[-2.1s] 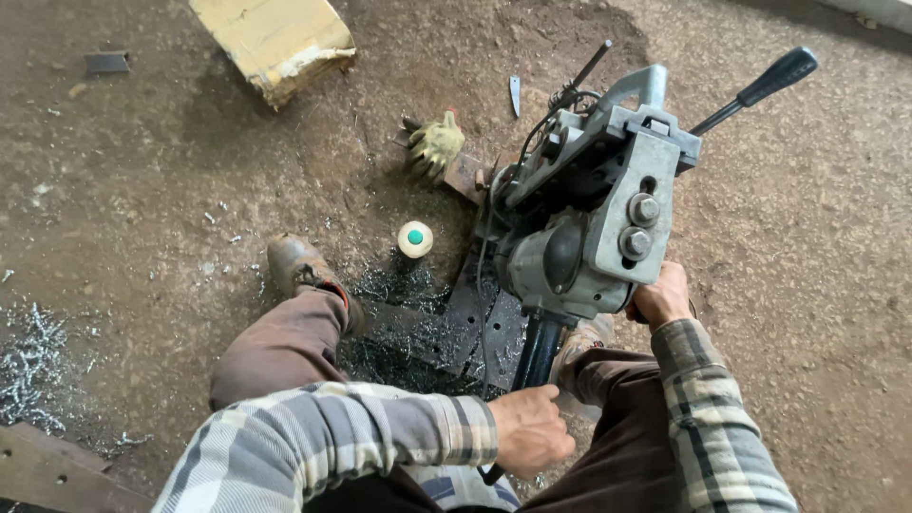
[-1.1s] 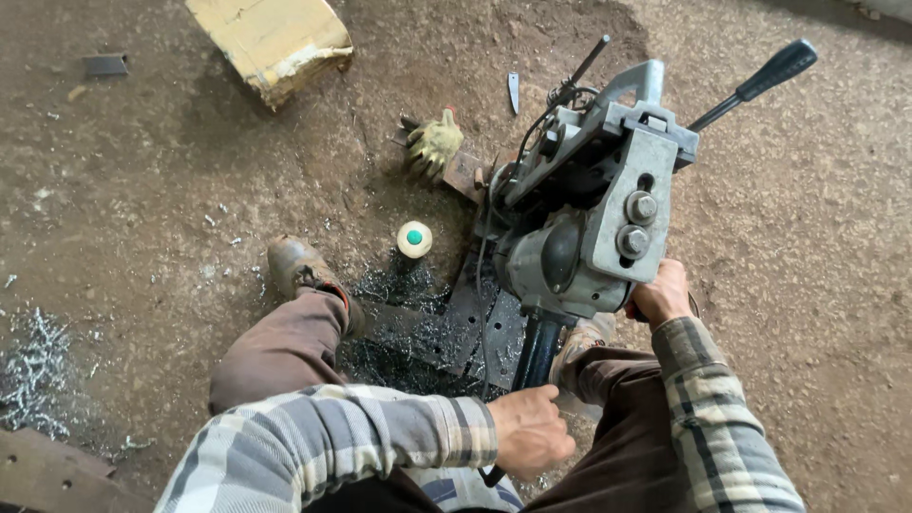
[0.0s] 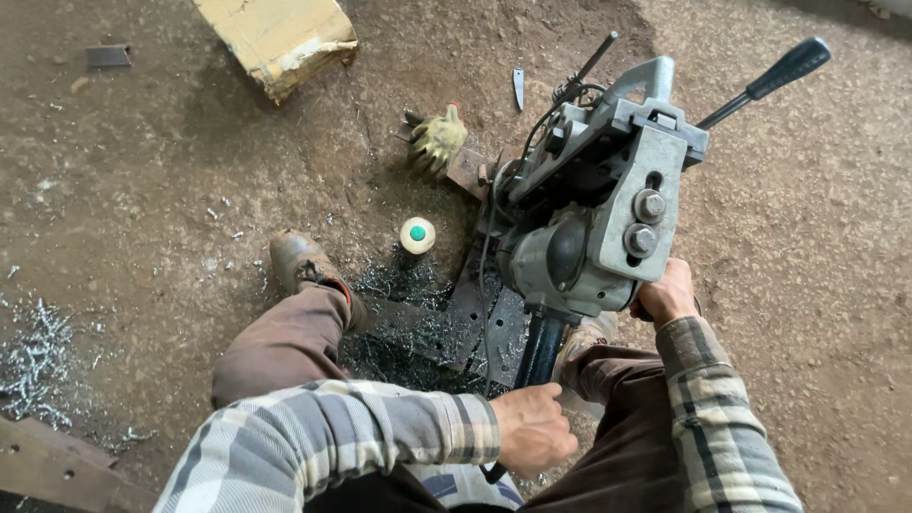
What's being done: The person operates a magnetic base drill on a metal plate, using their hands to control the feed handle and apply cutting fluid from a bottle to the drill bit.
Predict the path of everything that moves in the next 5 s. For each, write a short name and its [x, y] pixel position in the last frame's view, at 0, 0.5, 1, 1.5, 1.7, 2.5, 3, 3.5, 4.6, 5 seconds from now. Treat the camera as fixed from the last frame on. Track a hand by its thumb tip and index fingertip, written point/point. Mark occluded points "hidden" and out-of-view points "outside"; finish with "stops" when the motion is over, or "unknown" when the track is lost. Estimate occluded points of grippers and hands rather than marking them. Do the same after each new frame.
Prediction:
grey magnetic base drill: [597, 208] [600, 215] [599, 210] [599, 205] [598, 209] [597, 208] [596, 221] [592, 214] [611, 180] [611, 204]
left hand: [538, 460]/[534, 453] [538, 462]/[538, 451] [539, 455]/[535, 449] [539, 458]/[537, 450] [537, 455]/[535, 447] [539, 463]/[537, 451] [540, 463]/[536, 453] [538, 469]/[538, 454] [541, 433]/[538, 429] [540, 447]/[534, 448]
right hand: [636, 265]/[633, 283] [637, 264]/[635, 284] [639, 263]/[634, 281] [637, 264]/[634, 280] [637, 263]/[634, 280] [634, 268]/[633, 285] [633, 267]/[633, 286] [632, 283]/[627, 288] [648, 246]/[645, 264] [643, 250]/[636, 256]

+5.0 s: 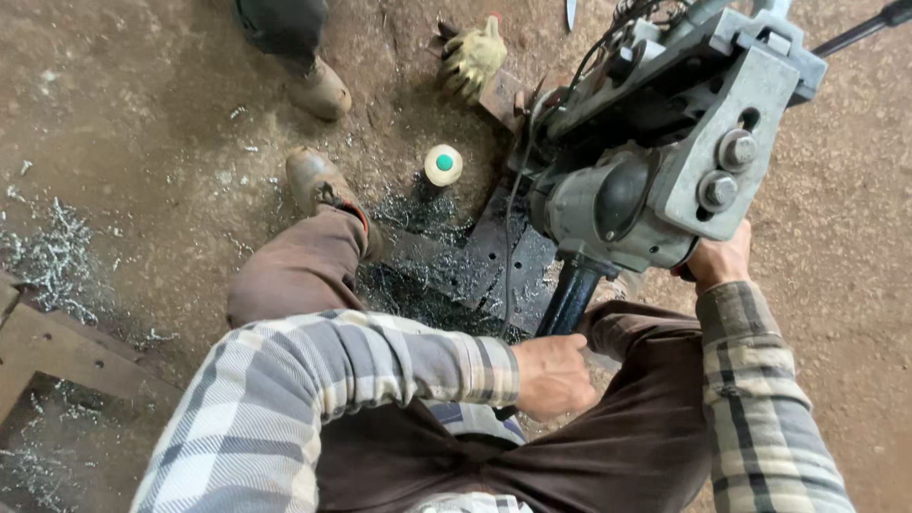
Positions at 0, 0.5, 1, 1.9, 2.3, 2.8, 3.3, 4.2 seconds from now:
right hand: [686, 203]/[676, 209] [681, 193]/[673, 197] [675, 203]/[670, 210] [673, 200]/[672, 196] [677, 198]/[675, 192] [680, 195]/[681, 179] [678, 198]/[682, 180] [678, 194]/[674, 197]

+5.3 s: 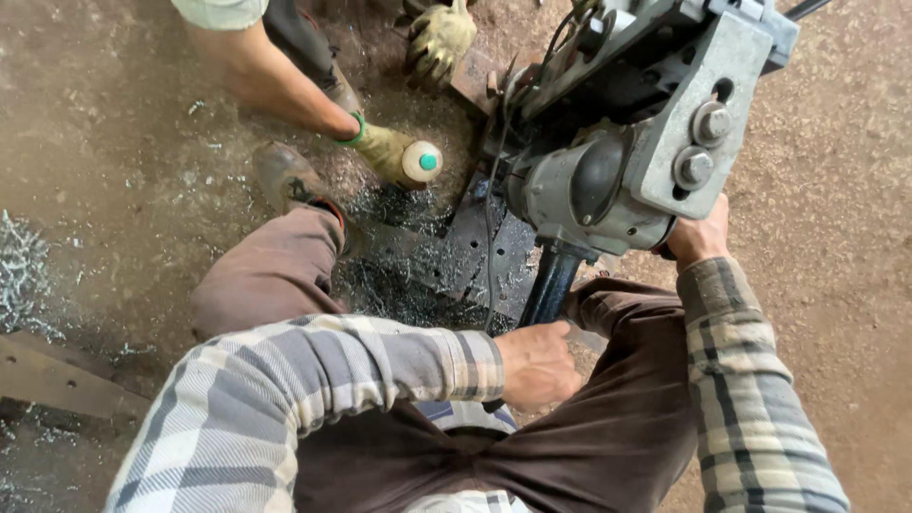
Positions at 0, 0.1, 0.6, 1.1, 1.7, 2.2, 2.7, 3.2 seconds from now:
right hand: [667, 177]/[659, 176] [669, 182]/[658, 182] [667, 191]/[659, 202] [667, 185]/[658, 197] [659, 189]/[655, 201] [662, 192]/[653, 217] stops

